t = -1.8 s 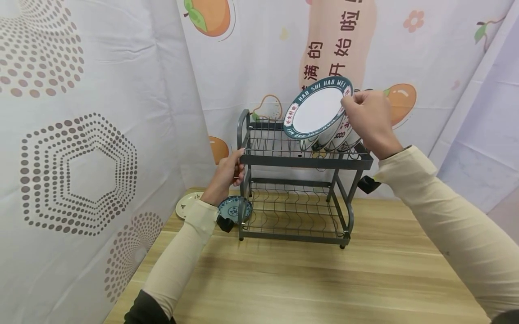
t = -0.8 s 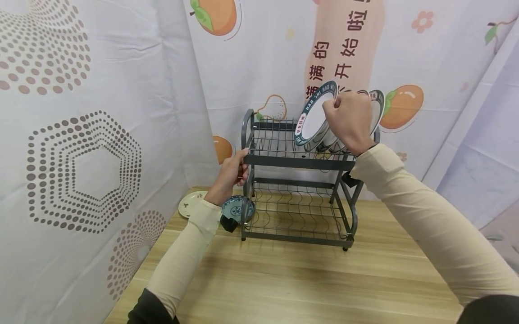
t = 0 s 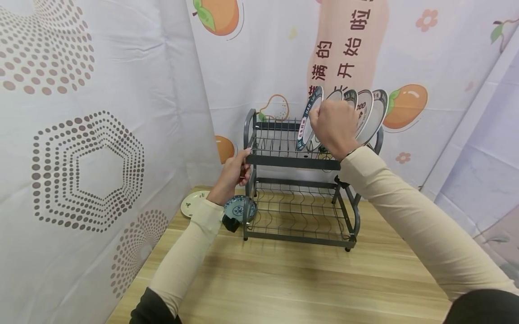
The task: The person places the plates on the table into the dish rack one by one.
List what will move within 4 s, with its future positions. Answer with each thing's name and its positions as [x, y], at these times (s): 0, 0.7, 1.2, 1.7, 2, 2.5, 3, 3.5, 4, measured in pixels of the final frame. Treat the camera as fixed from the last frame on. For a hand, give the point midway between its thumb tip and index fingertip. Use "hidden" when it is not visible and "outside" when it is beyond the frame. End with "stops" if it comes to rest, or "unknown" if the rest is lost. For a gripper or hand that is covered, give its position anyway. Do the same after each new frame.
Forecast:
right hand: [323, 113] [325, 120] [325, 121] [343, 132] [355, 139] [372, 150] [387, 158] [386, 166] [382, 166]

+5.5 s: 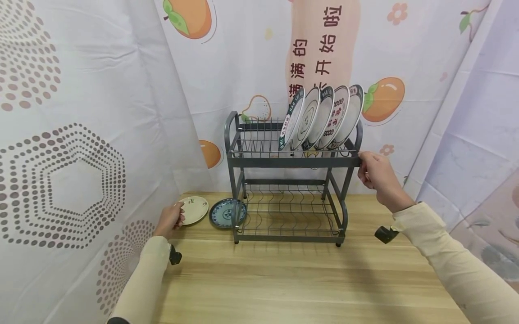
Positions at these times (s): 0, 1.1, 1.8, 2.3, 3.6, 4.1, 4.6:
left hand: [179, 209] [173, 228] [175, 231] [172, 230] [167, 225] [166, 222] [170, 225]

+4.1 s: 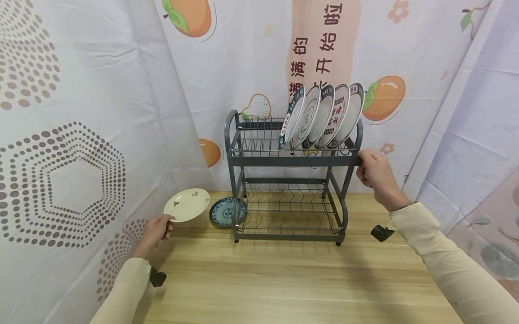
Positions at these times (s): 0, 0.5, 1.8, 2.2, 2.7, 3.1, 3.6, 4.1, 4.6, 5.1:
cream plate with small motifs: [187, 205] [193, 208] [209, 217] [219, 220] [228, 224] [234, 226] [241, 227] [247, 228] [258, 229] [264, 233]
left hand: [167, 221] [170, 224] [185, 230] [194, 231] [203, 235] [209, 235] [216, 235] [222, 235] [233, 235] [238, 238]
right hand: [363, 160] [362, 160] [363, 159] [363, 160] [363, 160] [362, 160] [357, 173] [323, 207] [296, 232] [288, 240]

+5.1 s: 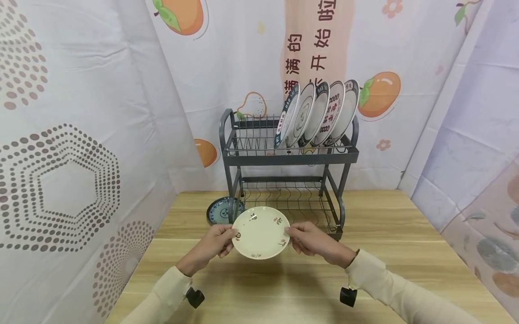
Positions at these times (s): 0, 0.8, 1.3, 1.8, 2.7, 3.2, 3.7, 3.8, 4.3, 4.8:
cream plate with small motifs: [261, 232] [267, 225] [274, 223] [276, 224] [277, 196] [275, 181] [276, 164] [277, 161] [275, 146] [274, 137]
left hand: [235, 238] [231, 220] [219, 180] [221, 162] stops
right hand: [285, 239] [292, 230] [298, 229] [299, 228] [304, 196] [302, 178] [306, 163] [305, 160] [303, 144] [301, 134]

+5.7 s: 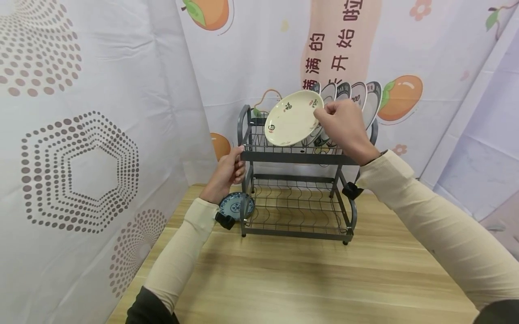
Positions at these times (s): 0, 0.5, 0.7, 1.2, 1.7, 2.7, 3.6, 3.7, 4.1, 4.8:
cream plate with small motifs: [294, 118] [299, 107] [300, 103] [298, 105] [288, 112] [290, 107] [292, 118] stops
right hand: [322, 118] [326, 107] [325, 103] [315, 100] [292, 107] [292, 115] [320, 131] [324, 132] [341, 137] [372, 147]

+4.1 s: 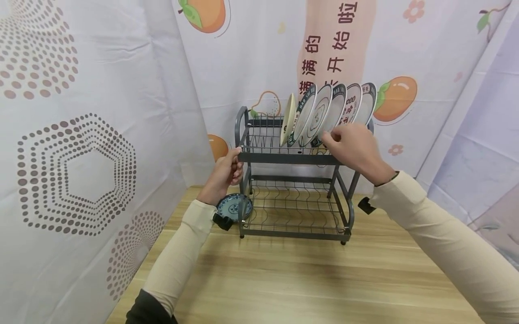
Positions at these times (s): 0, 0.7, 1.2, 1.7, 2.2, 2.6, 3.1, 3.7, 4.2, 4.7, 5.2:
left hand: [237, 158] [237, 158] [237, 158] [237, 158] [236, 158] [228, 165] [220, 182] [211, 197] [208, 206] [212, 213] [215, 216]
right hand: [336, 139] [366, 148] [369, 150] [373, 158] stops

